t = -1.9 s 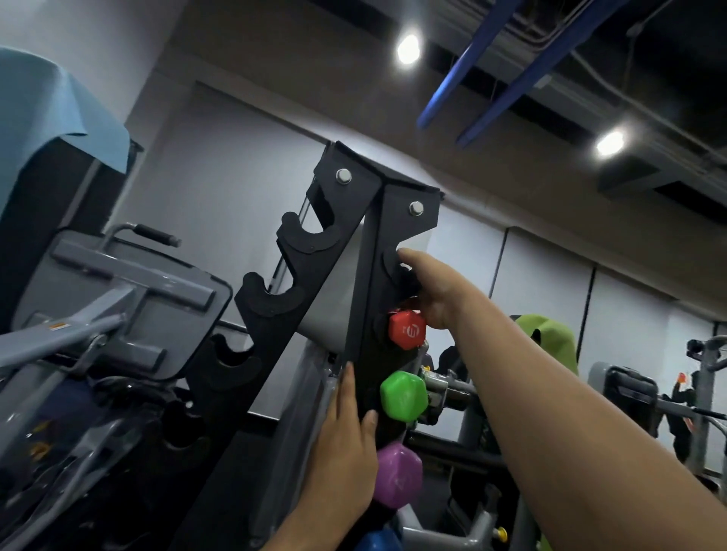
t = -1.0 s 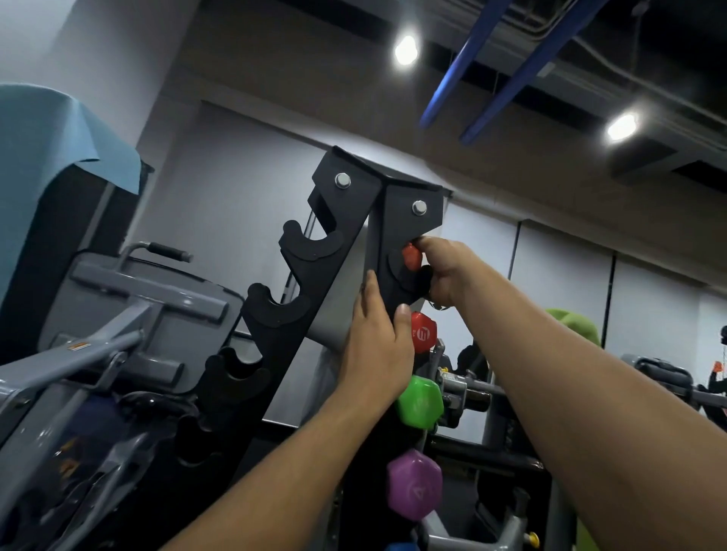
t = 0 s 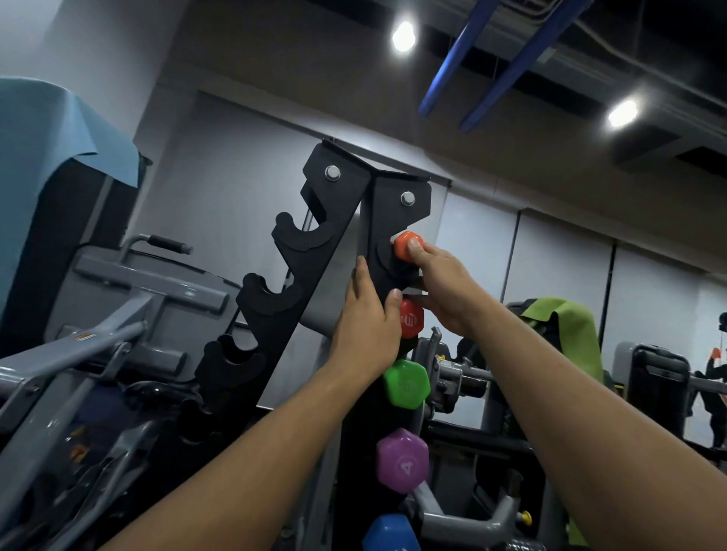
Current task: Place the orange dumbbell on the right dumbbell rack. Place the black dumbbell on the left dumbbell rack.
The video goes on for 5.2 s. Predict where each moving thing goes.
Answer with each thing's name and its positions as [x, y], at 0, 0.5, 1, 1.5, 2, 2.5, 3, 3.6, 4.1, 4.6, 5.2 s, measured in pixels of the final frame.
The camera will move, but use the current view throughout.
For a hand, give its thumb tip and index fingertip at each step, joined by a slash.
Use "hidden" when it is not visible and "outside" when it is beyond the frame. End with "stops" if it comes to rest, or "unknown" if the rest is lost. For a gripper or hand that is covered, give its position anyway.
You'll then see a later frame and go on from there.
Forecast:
left hand: [394, 286]/[358, 251] [391, 319]/[360, 275] outside/[393, 516] outside outside unknown
right hand: [411, 243]/[391, 247] [386, 285]/[416, 260] [427, 536]/[444, 487] outside outside outside outside unknown

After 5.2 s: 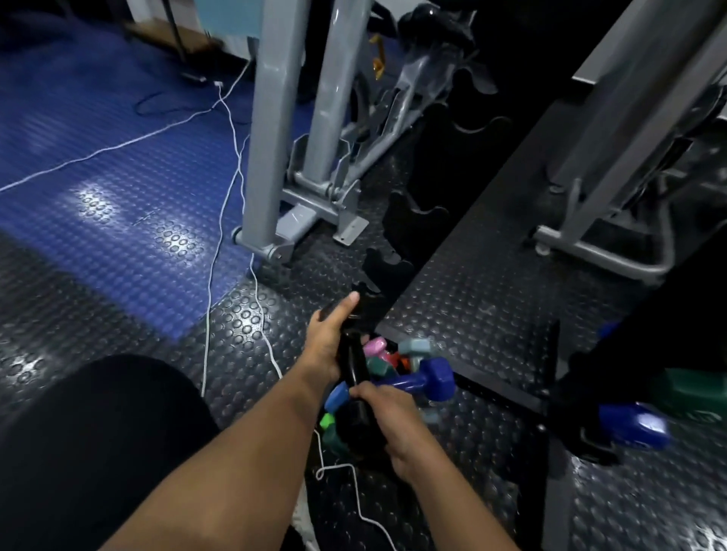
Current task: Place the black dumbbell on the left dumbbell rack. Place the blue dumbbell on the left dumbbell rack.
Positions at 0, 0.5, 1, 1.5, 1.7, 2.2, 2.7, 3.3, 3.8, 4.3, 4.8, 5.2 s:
black dumbbell: [356, 367] [342, 331] [332, 305] [339, 297] [343, 298] [356, 310] [357, 308] [351, 314] [353, 327] stops
left hand: [364, 300]/[354, 310] [341, 272]/[347, 283] [341, 251]/[338, 262] [356, 246]/[348, 260] [360, 247]/[342, 260] [381, 243]/[356, 262] [383, 245]/[389, 265] [354, 262]/[360, 292] [332, 310]/[329, 334] [360, 354]/[349, 380] [380, 370]/[359, 377] [389, 389]/[368, 378]
right hand: [351, 395]/[349, 403] [349, 355]/[350, 363] [362, 364]/[398, 334] [355, 348]/[382, 307] [360, 347]/[380, 308] [358, 349]/[381, 310] [362, 345]/[375, 313] [361, 351]/[384, 306] [406, 364]/[429, 329] [440, 397]/[462, 375] [425, 372]/[442, 362] [425, 372]/[440, 363]

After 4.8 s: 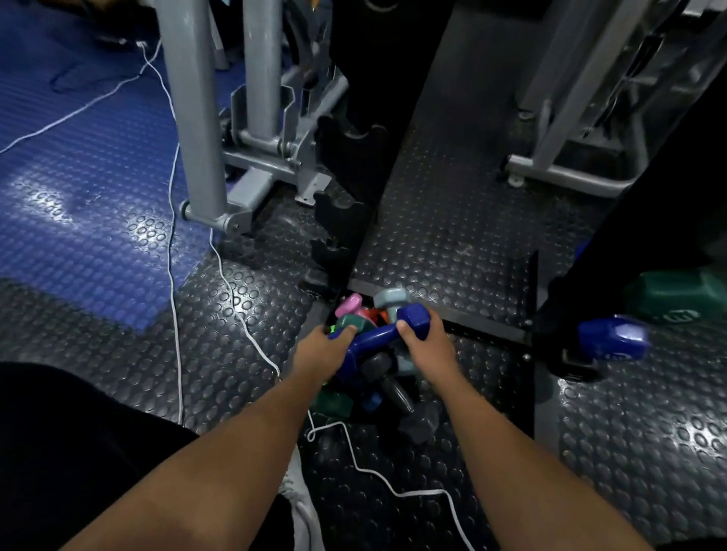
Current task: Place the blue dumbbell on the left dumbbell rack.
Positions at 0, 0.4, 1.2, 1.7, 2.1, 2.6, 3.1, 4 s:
royal blue dumbbell: [377, 339] [381, 335] [352, 336] [323, 319] [276, 256] [309, 199] [335, 223] [334, 236]
left hand: [354, 326]/[335, 337] [365, 343]/[343, 336] [367, 374]/[349, 366] [359, 344]/[355, 335] [321, 284]/[310, 282] [343, 233]/[323, 236] [356, 271]/[325, 234] [350, 279]/[314, 227]
right hand: [400, 320]/[418, 308] [401, 320]/[416, 309] [343, 301]/[358, 275] [295, 286]/[316, 247] [360, 233]/[360, 237] [371, 169]/[395, 154] [368, 172]/[395, 151] [345, 195]/[398, 158]

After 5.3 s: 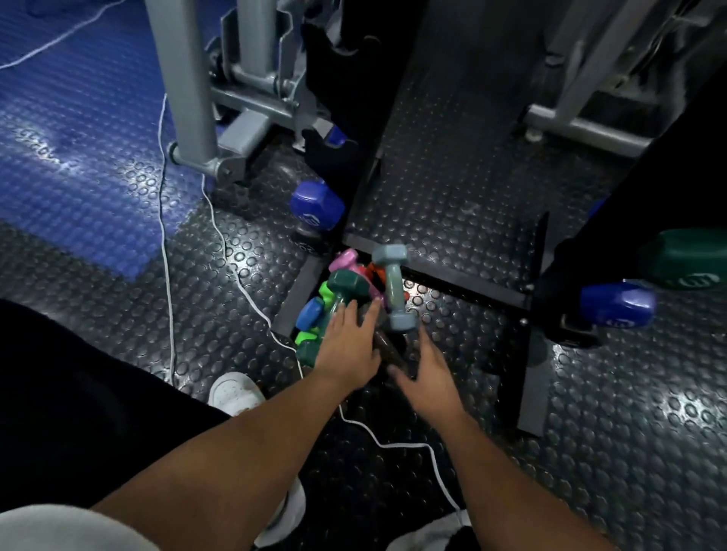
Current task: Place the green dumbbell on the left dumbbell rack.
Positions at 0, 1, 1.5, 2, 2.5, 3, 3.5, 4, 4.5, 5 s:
dark green dumbbell: [334, 309] [330, 314] [325, 320] [304, 303] [284, 248] [252, 144] [271, 78] [291, 90] [311, 72] [336, 124]
left hand: [376, 349]/[373, 297] [357, 350]/[306, 312] [355, 360]/[315, 342] [344, 359]/[331, 339] [342, 294]/[329, 285] [316, 213]/[295, 197] [322, 137]/[294, 141] [333, 130]/[315, 141] [346, 121]/[305, 96] [361, 163]/[318, 113]
right hand: [389, 367]/[424, 324] [321, 286]/[338, 270] [311, 290]/[327, 270] [270, 266]/[293, 237] [280, 219]/[282, 180] [271, 127]/[276, 78] [303, 66]/[415, 5] [320, 26]/outside [330, 41]/outside [336, 48]/outside

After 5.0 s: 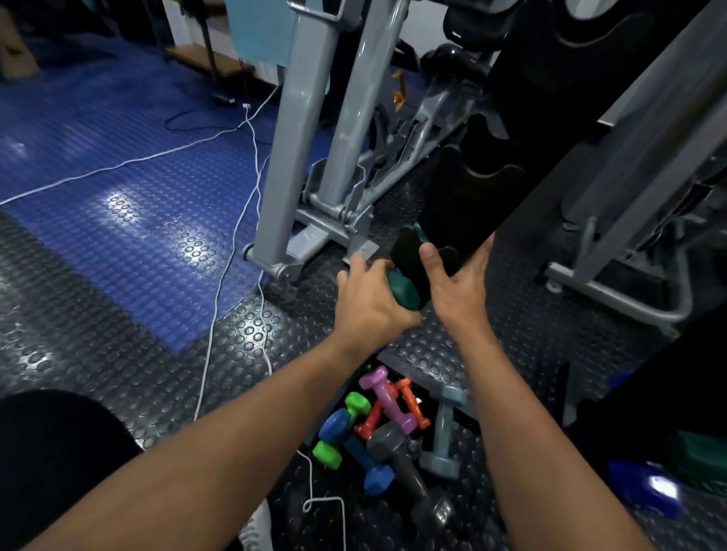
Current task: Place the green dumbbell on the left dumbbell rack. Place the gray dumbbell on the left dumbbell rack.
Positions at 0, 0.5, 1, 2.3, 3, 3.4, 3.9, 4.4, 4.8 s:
dark green dumbbell: [404, 282] [399, 291] stops
gray dumbbell: [409, 475] [409, 475] [409, 475] [420, 481] [414, 479] [401, 455] [396, 396] [410, 310] [368, 257]
left hand: [421, 316]/[391, 270] [416, 337]/[375, 262] [400, 419]/[373, 348] [389, 477]/[414, 422] [382, 472]/[403, 446] [373, 471]/[380, 428] [366, 445]/[360, 424] [408, 374]/[405, 371] [393, 290]/[394, 300]
right hand: [423, 244]/[489, 217] [407, 280]/[476, 244] [398, 366]/[469, 324] [409, 522]/[463, 474] [412, 515]/[442, 481] [419, 486]/[433, 446] [432, 396]/[427, 349] [445, 272]/[443, 217] [448, 244]/[497, 230]

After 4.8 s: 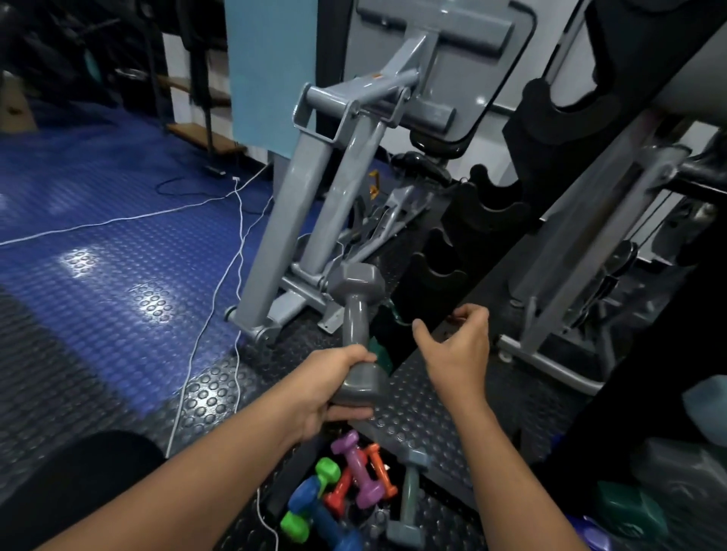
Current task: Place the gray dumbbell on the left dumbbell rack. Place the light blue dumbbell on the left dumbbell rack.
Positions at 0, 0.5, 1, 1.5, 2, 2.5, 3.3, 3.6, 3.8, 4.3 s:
gray dumbbell: [357, 329] [385, 302] [392, 286] [401, 317] [400, 322] [393, 322] stops
left hand: [375, 357]/[374, 365] [396, 316]/[390, 327] [421, 296]/[388, 290] [427, 344]/[391, 291] [421, 364]/[388, 295] [416, 477]/[408, 394] [416, 550]/[400, 493] [433, 548]/[400, 502] [438, 537]/[399, 508] outside/[406, 545]
right hand: [417, 321]/[452, 313] [456, 288]/[475, 270] [455, 287]/[476, 268] [458, 292]/[474, 273] [426, 306]/[466, 288] [421, 404]/[473, 379] [408, 458]/[436, 437] [394, 455]/[407, 442] [396, 455]/[407, 453] [394, 458]/[408, 466]

